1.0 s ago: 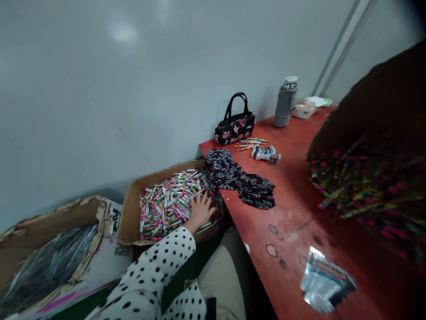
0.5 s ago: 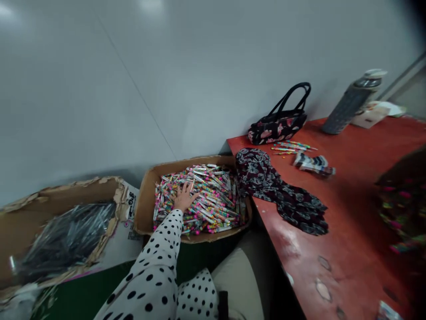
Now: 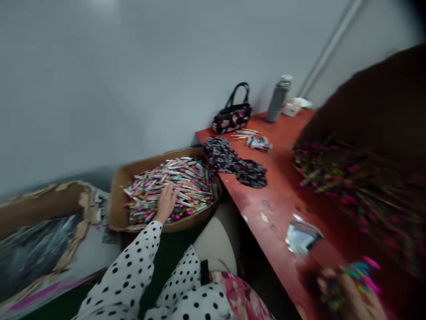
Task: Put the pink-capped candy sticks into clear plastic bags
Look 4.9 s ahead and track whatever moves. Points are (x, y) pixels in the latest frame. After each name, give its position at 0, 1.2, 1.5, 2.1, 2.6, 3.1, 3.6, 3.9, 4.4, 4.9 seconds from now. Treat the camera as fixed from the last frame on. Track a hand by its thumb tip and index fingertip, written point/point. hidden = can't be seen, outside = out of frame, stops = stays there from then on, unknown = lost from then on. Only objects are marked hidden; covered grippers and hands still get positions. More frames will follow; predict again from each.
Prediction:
bunch of pink-capped candy sticks: hidden (359, 266) (368, 257) (330, 238) (327, 275) (336, 284) (331, 279) (323, 271) (393, 303) (385, 286)
clear plastic bag: hidden (323, 237) (324, 239) (301, 235) (296, 222) (304, 232) (301, 230) (293, 227) hidden hidden
left hand: (177, 193)/(174, 186) (329, 256)/(337, 254) (326, 248)/(327, 244) (303, 234)/(300, 238) (300, 227)/(297, 229) (318, 243)/(311, 243) (315, 246)/(310, 253) (308, 244)/(304, 251) (316, 249)/(312, 237) (346, 273)/(350, 274)

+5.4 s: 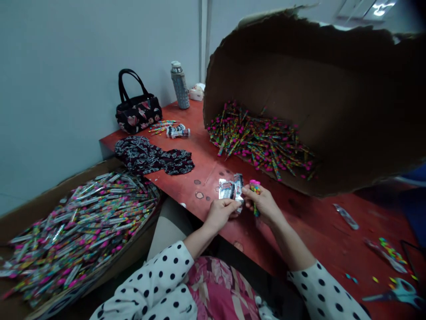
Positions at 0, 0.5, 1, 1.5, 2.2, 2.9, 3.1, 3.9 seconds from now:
bunch of pink-capped candy sticks: (255, 194) (241, 216) (242, 216) (243, 224) (238, 212) (267, 211) (270, 196) (251, 206)
clear plastic bag: (234, 198) (224, 190) (227, 191) (224, 195) (217, 194) hidden hidden hidden
clear plastic bag: hidden hidden hidden hidden hidden hidden (240, 186) (231, 187)
left hand: (241, 203)/(241, 208) (227, 189)/(228, 192) (233, 190)/(234, 196) (232, 196)/(232, 199) (217, 197)/(217, 199) (243, 190)/(243, 188) (246, 192)/(250, 190) (236, 189)/(234, 192)
right hand: (242, 190)/(245, 190) (235, 216)/(238, 206) (234, 215)/(239, 212) (238, 214)/(240, 216) (232, 208)/(233, 212) (262, 203)/(256, 201) (261, 189)/(260, 189) (249, 213)/(247, 198)

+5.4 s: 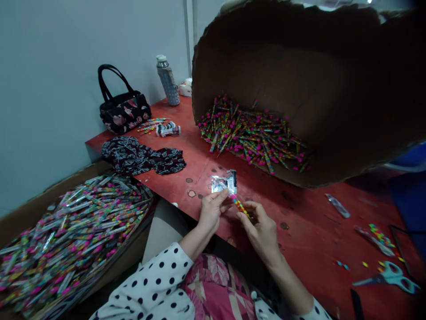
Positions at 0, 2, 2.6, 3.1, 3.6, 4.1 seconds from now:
left hand: (229, 191)/(230, 196) (193, 193)/(195, 189) (203, 196)/(204, 194) stops

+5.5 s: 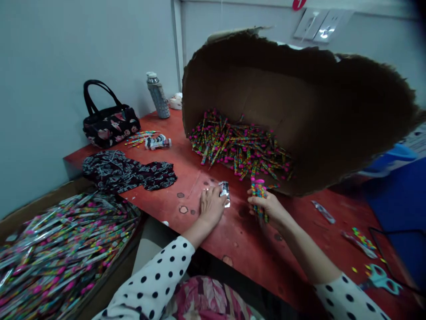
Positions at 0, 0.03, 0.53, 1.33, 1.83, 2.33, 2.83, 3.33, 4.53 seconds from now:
bunch of pink-capped candy sticks: (258, 197) (258, 198) (242, 201) (234, 215) (234, 239) (240, 233) (232, 237) (244, 230) (235, 203)
clear plastic bag: hidden hidden (223, 198) (212, 211) (205, 205) (218, 212) (212, 212) hidden hidden
left hand: (229, 201)/(227, 199) (229, 200)/(227, 199) (228, 209)/(234, 205) (211, 208)/(213, 212) (208, 203)/(208, 208) (223, 217)/(222, 219) (219, 221)/(216, 222) (161, 209)/(168, 199) (222, 210)/(223, 213)
right hand: (248, 200)/(249, 193) (247, 201)/(249, 195) (232, 201)/(235, 201) (221, 222)/(224, 215) (222, 242)/(222, 236) (226, 233)/(227, 224) (218, 236)/(220, 232) (230, 227)/(233, 221) (222, 203)/(226, 198)

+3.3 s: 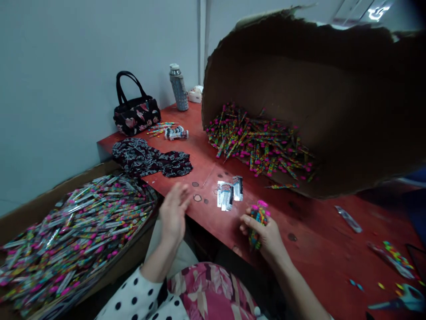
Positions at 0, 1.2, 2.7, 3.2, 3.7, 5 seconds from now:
bunch of pink-capped candy sticks: (258, 221) (250, 195) (250, 219) (249, 216) (265, 211) (248, 218)
left hand: (179, 191)/(186, 183) (236, 199)/(237, 203) (233, 197)/(234, 200) (241, 204)/(237, 207) (230, 194)/(229, 186) (227, 190)/(226, 194)
right hand: (244, 217)/(247, 212) (237, 193)/(241, 190) (239, 220)/(241, 216) (234, 215)/(236, 211) (258, 202)/(257, 208) (243, 215)/(239, 208)

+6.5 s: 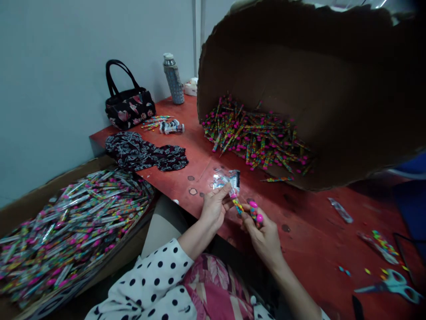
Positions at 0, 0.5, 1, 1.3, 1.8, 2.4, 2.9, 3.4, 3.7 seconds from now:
bunch of pink-capped candy sticks: (251, 213) (252, 214) (251, 215) (251, 216) (255, 213) (249, 207) (274, 209) (268, 187) (258, 179)
left hand: (230, 184)/(231, 188) (231, 185)/(231, 189) (229, 184)/(229, 188) (228, 184)/(229, 188) (238, 194)/(239, 198) (232, 198)/(230, 204) (151, 185)/(167, 179) (238, 186)/(237, 186) (241, 191)/(246, 188)
right hand: (243, 216)/(241, 205) (245, 217)/(242, 207) (244, 217)/(242, 208) (243, 217)/(241, 208) (245, 212)/(243, 204) (235, 209)/(235, 207) (253, 201)/(250, 204) (255, 187)/(254, 189) (245, 180)/(249, 186)

